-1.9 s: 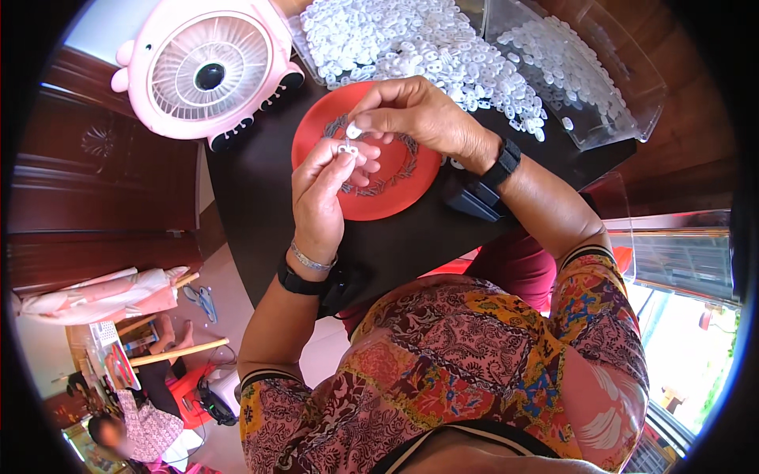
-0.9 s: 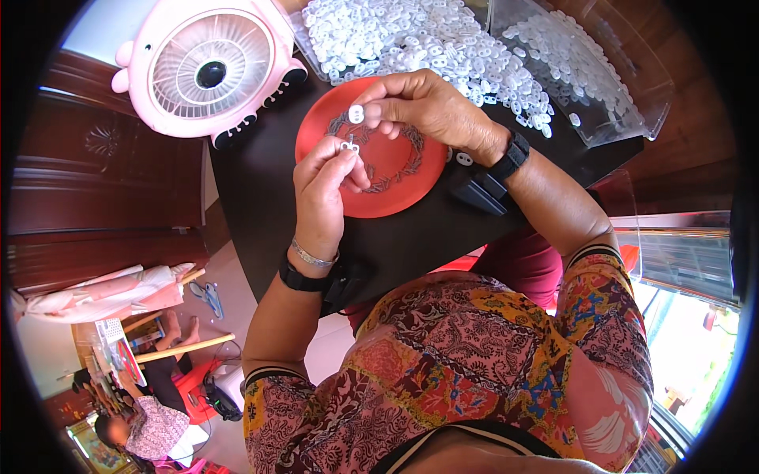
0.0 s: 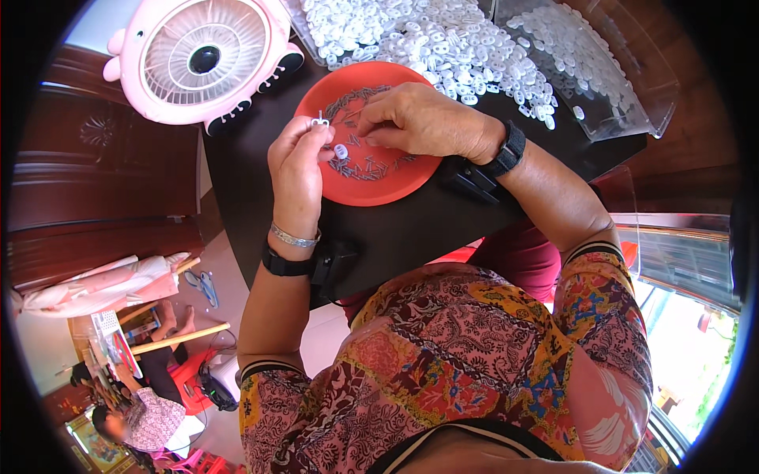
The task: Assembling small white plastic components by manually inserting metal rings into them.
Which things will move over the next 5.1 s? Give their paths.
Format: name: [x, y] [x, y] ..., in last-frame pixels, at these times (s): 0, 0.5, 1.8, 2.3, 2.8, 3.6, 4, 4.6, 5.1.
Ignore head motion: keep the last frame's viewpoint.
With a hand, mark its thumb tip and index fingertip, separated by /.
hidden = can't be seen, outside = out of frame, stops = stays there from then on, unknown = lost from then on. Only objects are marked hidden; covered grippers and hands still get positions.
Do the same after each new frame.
white plastic base with metal pin: [320, 122] [345, 127] [349, 129] [353, 131] [356, 132] [354, 128] [359, 133] [372, 127] hidden
white oval plastic cap: [340, 152] hidden [352, 113] [357, 114] [359, 114] [363, 116] [363, 123] [377, 121] hidden
left hand: [315, 125]/[327, 131] [342, 131]/[351, 136] [348, 132]/[353, 148] [349, 135]/[355, 153] [353, 134]/[358, 150] [352, 131]/[368, 137] [345, 126]/[370, 132] [349, 124]/[375, 125] [369, 116]/[394, 128]
right hand: [377, 138]/[369, 130] [378, 142]/[367, 134] [361, 109]/[354, 106] [365, 112]/[356, 108] [369, 113]/[359, 110] [369, 132]/[359, 119] [370, 147]/[356, 125] [376, 144]/[366, 122] [398, 141]/[397, 121]

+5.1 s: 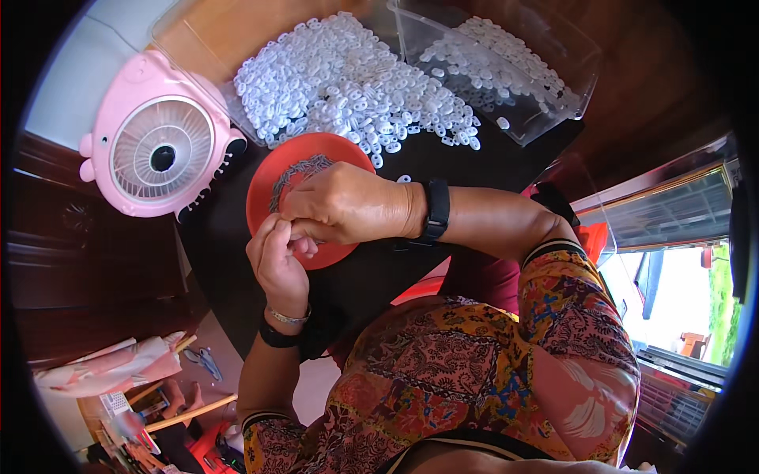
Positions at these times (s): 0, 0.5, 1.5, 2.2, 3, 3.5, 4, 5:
left hand: [279, 219]/[301, 222] [296, 225]/[312, 230] stops
right hand: [303, 234]/[298, 219] [406, 30]/[410, 3] [355, 127]/[351, 119] [355, 133]/[348, 128] [342, 123]/[350, 122] [351, 145]/[347, 139] [344, 144]/[341, 139] [345, 141]/[344, 137]

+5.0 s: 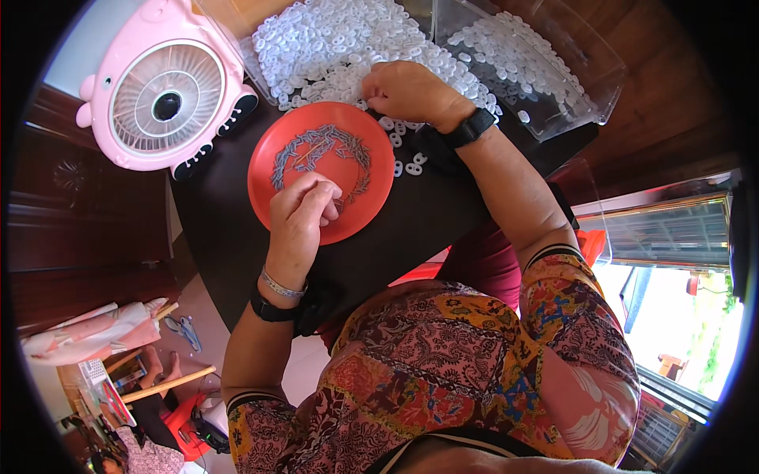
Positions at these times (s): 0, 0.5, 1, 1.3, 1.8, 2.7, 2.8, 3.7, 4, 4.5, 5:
white two-hole plastic base: hidden hidden [308, 144] [287, 182] [296, 181] [237, 197] [233, 196] [263, 192] [272, 197] [271, 200] [280, 203]
left hand: [326, 184]/[337, 197] [324, 186]/[336, 197] [298, 187]/[312, 193] [287, 188]/[304, 194] [296, 187]/[309, 192] [236, 200]/[249, 209] [231, 201]/[244, 208] [257, 195]/[275, 203] [267, 203]/[285, 210] [268, 204]/[284, 215] [278, 207]/[289, 220]
right hand: [374, 100]/[372, 96] [374, 106]/[371, 102] [317, 138]/[309, 133] [296, 180]/[286, 175] [302, 183]/[300, 179] [306, 223]/[297, 219] [305, 234]/[302, 227] [296, 184]/[286, 179] [283, 180]/[287, 185] [284, 182]/[285, 187] [287, 192]/[288, 194]

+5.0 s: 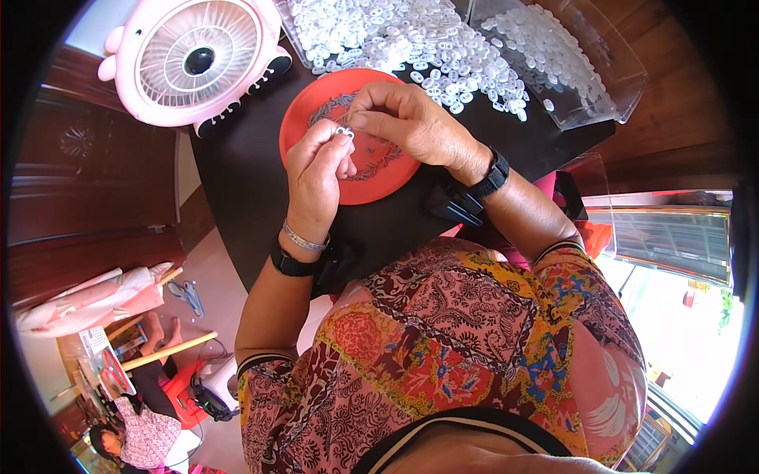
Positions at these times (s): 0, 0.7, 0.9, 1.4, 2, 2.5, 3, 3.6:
white two-hole plastic base: [345, 133] [349, 132] [350, 133] [351, 128] [352, 122] [376, 138] [398, 148] [349, 119]
small metal pin: [347, 123] [351, 123] [350, 124] [353, 120] [355, 117] [381, 133] [403, 142] [352, 112]
left hand: [344, 135]/[351, 149] [347, 135]/[349, 150] [348, 136]/[349, 151] [368, 125]/[367, 142] [349, 124]/[355, 142] [369, 140]/[373, 161] [390, 152]/[387, 174] [344, 121]/[352, 140]
right hand: [356, 122]/[353, 126] [358, 119]/[361, 125] [356, 122]/[360, 128] [375, 106]/[383, 111] [393, 41]/[387, 38] [420, 39]/[416, 38] [382, 30]/[382, 31] [392, 33]/[382, 27]

